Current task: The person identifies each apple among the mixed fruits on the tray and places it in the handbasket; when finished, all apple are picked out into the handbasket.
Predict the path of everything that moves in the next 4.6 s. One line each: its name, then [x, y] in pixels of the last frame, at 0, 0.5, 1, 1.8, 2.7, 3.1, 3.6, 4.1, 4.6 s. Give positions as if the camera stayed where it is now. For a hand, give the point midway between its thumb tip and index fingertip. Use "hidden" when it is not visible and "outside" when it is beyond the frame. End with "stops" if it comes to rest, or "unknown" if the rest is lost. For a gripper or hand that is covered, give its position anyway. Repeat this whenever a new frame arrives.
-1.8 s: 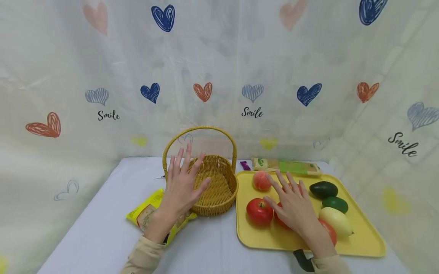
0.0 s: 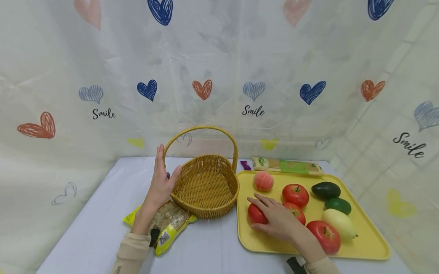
red apple: [259, 215] [260, 215] [250, 193] [202, 187] [193, 191] [194, 192] [195, 194] stops
right hand: [256, 212] [257, 218] [247, 193] [200, 188] [192, 191] [193, 193] [193, 196] [196, 193] [213, 191]

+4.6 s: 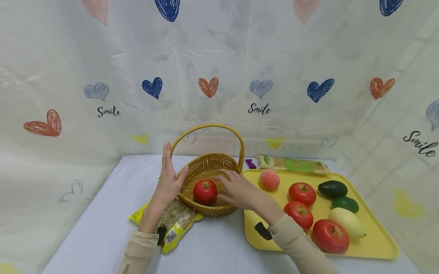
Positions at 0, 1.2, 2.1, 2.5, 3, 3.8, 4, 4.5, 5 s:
red apple: [298, 215] [295, 214] [294, 215] [294, 215] [294, 215] [278, 204] [267, 197] [243, 183] [228, 178]
right hand: [220, 189] [287, 210] [289, 216] [289, 216] [289, 217] [275, 205] [264, 199] [241, 186] [227, 180]

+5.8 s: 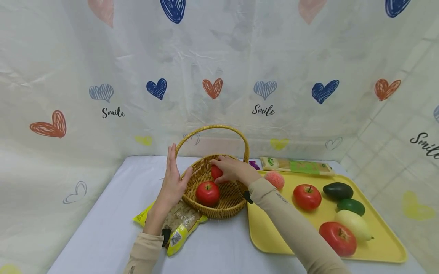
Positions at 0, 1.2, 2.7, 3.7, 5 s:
right hand: [218, 174] [213, 176] [243, 185] [294, 182] [301, 193]

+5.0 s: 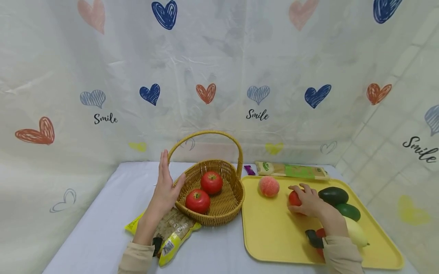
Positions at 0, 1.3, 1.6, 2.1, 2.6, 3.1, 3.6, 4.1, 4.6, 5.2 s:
red apple: [299, 199] [298, 197] [295, 195] [287, 192] [281, 193] [259, 192] [232, 186] [219, 188] [217, 189] [221, 192]
right hand: [296, 198] [298, 199] [295, 197] [285, 194] [278, 194] [256, 193] [230, 189] [218, 190] [216, 187] [220, 194]

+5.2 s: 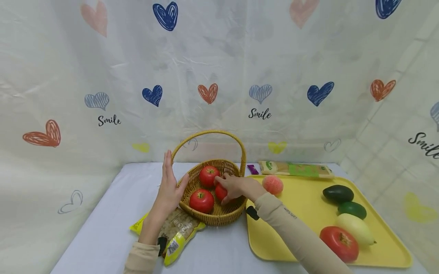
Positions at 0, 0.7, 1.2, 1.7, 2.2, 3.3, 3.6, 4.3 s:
large red apple: [340, 244] [340, 244] [340, 244] [340, 244] [340, 244] [332, 242] [333, 242] [310, 213]
right hand: [223, 193] [222, 194] [233, 194] [268, 199] [305, 217] [330, 244] [330, 243] [308, 214]

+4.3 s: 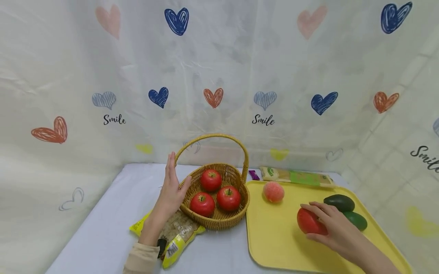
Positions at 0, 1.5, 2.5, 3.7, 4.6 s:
large red apple: [313, 221] [223, 174] [225, 176] [224, 184] [225, 185]
right hand: [309, 222] [223, 178] [225, 178] [223, 185] [230, 188]

